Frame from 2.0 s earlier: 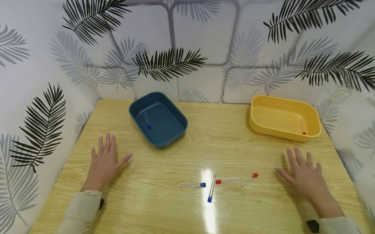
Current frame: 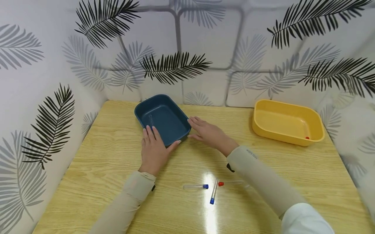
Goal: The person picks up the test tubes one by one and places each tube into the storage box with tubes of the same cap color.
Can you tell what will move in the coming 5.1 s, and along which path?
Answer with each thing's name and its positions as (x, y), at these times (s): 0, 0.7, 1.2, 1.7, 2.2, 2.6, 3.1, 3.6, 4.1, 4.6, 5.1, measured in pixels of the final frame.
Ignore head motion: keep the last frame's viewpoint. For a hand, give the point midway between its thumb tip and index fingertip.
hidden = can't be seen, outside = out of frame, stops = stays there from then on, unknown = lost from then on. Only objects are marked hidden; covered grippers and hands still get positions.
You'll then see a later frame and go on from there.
dark blue storage box: (163, 120) (164, 121) (168, 121) (173, 123) (178, 124) (183, 127) (187, 130) stops
right hand: (191, 128) (190, 130) (192, 133) (194, 138) (198, 142) (201, 147) (204, 153) (204, 156) (233, 142) (281, 132) (308, 126)

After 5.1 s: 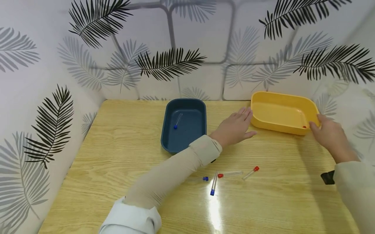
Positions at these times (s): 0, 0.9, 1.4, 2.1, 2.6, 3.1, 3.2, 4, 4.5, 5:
yellow storage box: (285, 114) (284, 114) (283, 114) (275, 115) (269, 117) (263, 118) (262, 118) (253, 123) (249, 126) (247, 126)
left hand: (250, 122) (255, 124) (254, 126) (252, 132) (252, 137) (253, 143) (253, 145) (259, 155) (261, 156) (264, 155)
right hand: (304, 116) (302, 119) (300, 122) (293, 118) (287, 116) (279, 113) (277, 113) (258, 106) (249, 104) (242, 103)

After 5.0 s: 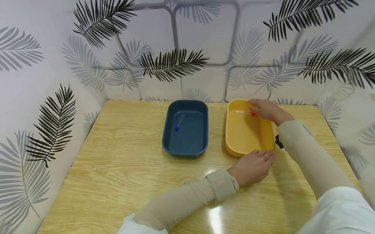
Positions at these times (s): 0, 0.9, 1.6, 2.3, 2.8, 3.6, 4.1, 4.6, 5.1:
red-capped test tube: (253, 177) (253, 177) (253, 177) (253, 177) (253, 177) (252, 177) (253, 178) (256, 179) (266, 160)
left hand: (266, 158) (266, 157) (261, 157) (232, 131) (220, 127) unknown
right hand: (245, 105) (240, 106) (237, 105) (264, 103) (282, 136) (250, 174) (249, 175) (251, 175) (261, 159)

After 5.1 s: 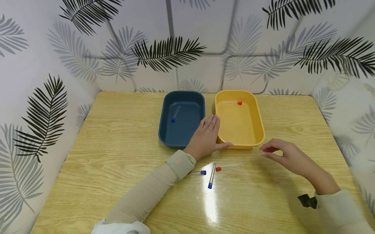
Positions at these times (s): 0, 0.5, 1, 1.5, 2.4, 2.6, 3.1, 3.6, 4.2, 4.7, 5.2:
red-capped test tube: (262, 151) (265, 130) (253, 121) (242, 125) (228, 126) (226, 127) (224, 128) (224, 127) (221, 128) stops
right hand: (257, 150) (258, 129) (247, 121) (237, 122) (225, 124) (223, 125) (222, 125) (222, 125) (222, 125) (225, 122) (239, 118)

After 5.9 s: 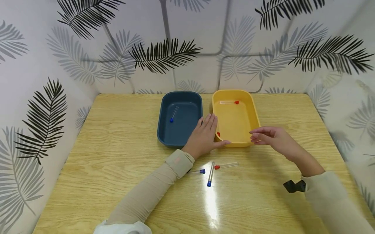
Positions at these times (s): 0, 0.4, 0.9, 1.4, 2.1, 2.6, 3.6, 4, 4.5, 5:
red-capped test tube: (226, 166) (226, 166) (226, 166) (227, 167) (226, 169) (232, 165) (250, 127) (246, 119) (238, 119) (234, 117)
right hand: (248, 133) (238, 152) (228, 161) (222, 164) (221, 165) (228, 162) (245, 126) (242, 117) (234, 116) (230, 114)

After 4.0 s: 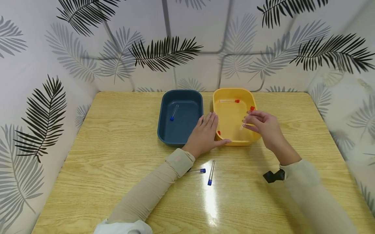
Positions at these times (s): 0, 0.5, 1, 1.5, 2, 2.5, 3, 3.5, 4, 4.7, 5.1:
red-capped test tube: (247, 118) (239, 118) (235, 116) (235, 120) (234, 120) (234, 120) (224, 111) stops
right hand: (243, 116) (235, 115) (231, 113) (233, 118) (232, 118) (232, 117) (232, 118) (232, 117) (235, 113) (239, 111) (235, 111)

